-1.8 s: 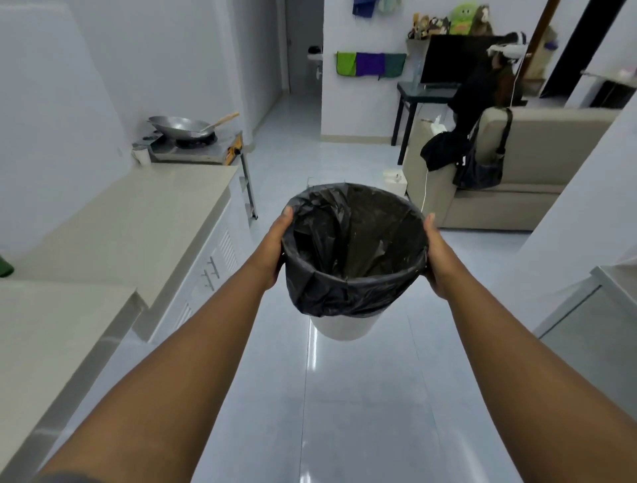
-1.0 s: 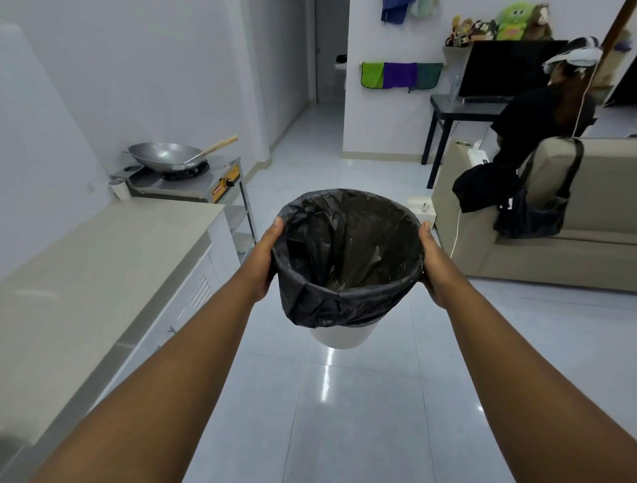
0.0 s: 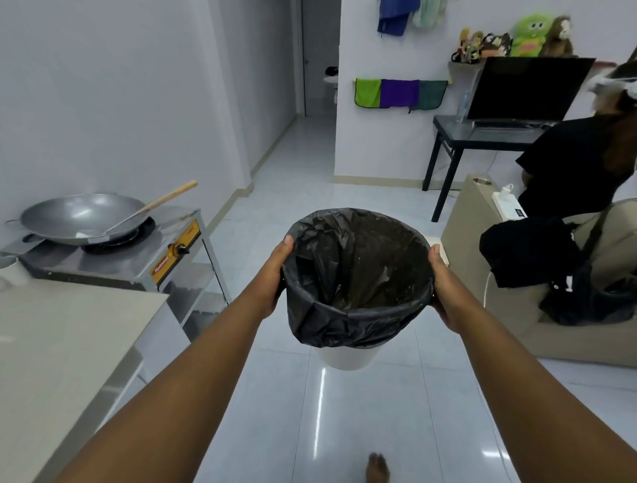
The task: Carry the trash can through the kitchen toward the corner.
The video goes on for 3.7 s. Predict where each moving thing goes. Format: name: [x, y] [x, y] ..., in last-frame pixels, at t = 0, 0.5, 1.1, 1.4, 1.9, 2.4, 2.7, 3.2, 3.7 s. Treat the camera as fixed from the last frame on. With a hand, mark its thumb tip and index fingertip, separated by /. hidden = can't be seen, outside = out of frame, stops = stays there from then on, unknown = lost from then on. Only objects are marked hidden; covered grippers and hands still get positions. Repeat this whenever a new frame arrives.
white trash can with black liner: [355, 283] [364, 202] [335, 157] [325, 144] [306, 126] [273, 122] [247, 119] [218, 125] [215, 142]
left hand: [295, 232]/[311, 236] [322, 168]/[329, 177] [302, 133]/[309, 141] [294, 122]/[300, 130] [283, 107]/[285, 118] [249, 109]/[252, 116] [223, 108]/[227, 115] [198, 117]/[197, 125] [200, 138]/[199, 145]
right hand: [432, 240]/[411, 247] [413, 168]/[396, 182] [369, 134]/[360, 144] [354, 122]/[346, 134] [327, 108]/[321, 117] [287, 103]/[283, 114] [260, 102]/[257, 112] [225, 109]/[220, 121] [217, 128]/[213, 141]

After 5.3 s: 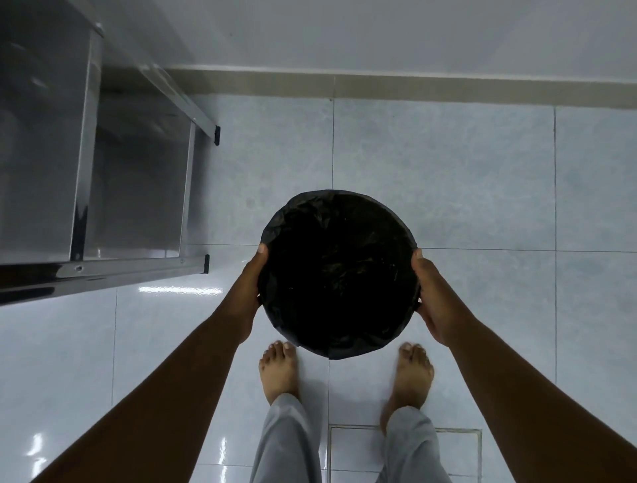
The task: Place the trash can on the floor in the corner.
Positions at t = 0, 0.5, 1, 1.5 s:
white trash can with black liner: [338, 274] [340, 273] [342, 161] [340, 95]
right hand: [417, 247]/[394, 248] [421, 307]/[387, 314] [423, 193]/[390, 206] [415, 122]/[386, 144]

